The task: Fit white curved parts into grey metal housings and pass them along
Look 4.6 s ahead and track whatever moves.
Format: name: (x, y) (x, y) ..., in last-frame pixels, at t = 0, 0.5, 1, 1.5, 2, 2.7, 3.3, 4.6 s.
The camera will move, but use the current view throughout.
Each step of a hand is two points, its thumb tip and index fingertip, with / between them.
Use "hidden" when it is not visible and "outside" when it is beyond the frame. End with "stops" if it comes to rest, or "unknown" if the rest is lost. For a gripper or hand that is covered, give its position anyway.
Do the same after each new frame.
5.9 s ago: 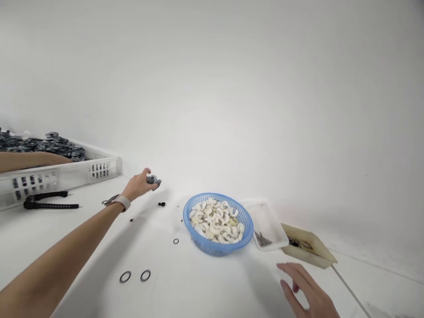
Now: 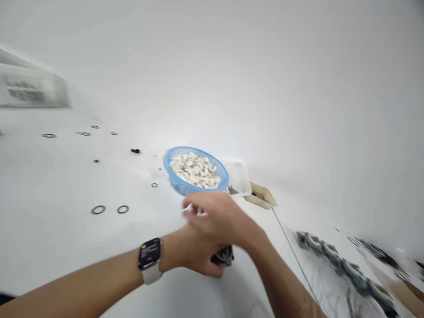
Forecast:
white curved plastic part: hidden hidden hidden (239, 227) (231, 224) (224, 245) (224, 248) (223, 254)
left hand: (223, 266)/(233, 240) (219, 279)/(232, 240) (223, 277)/(228, 234) (225, 249)/(229, 216) (232, 229)/(237, 219) (228, 255)/(226, 241) (228, 260)/(233, 250) (231, 277)/(224, 242)
right hand: (194, 202)/(191, 202) (195, 173)/(198, 171) (210, 186)/(210, 180) (241, 220)/(233, 213) (241, 212)/(230, 209) (231, 277)/(225, 233) (235, 268)/(230, 233) (227, 188)/(229, 185)

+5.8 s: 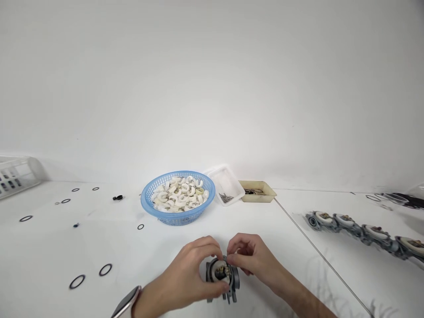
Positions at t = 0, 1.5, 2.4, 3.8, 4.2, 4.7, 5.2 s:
grey metal housing: (223, 277) (226, 272) (239, 260) (305, 224) (305, 223) stops
white curved plastic part: (220, 272) (221, 266) (241, 253) hidden hidden hidden hidden
left hand: (222, 287)/(224, 266) (224, 268)/(224, 263) (210, 256)/(212, 238) (219, 270)/(220, 250) (219, 272)/(221, 252) (219, 275)/(221, 250) (220, 276)/(222, 251)
right hand: (227, 258)/(230, 257) (232, 285)/(225, 260) (245, 281)/(234, 251) (324, 232)/(298, 221) (325, 231)/(299, 220) (325, 231)/(300, 220) (322, 228)/(300, 218)

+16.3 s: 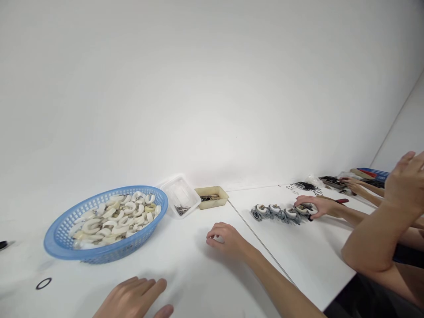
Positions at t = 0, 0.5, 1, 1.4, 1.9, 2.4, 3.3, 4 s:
grey metal housing: hidden outside outside (35, 314) (172, 266) (165, 279) (171, 266) (173, 283)
right hand: (208, 241)/(207, 244) (208, 248)/(206, 248) (206, 251)/(202, 253) (205, 251)/(202, 254) (188, 301)/(182, 241) (161, 293)/(160, 268) (130, 204)/(139, 203) (167, 208)/(165, 209)

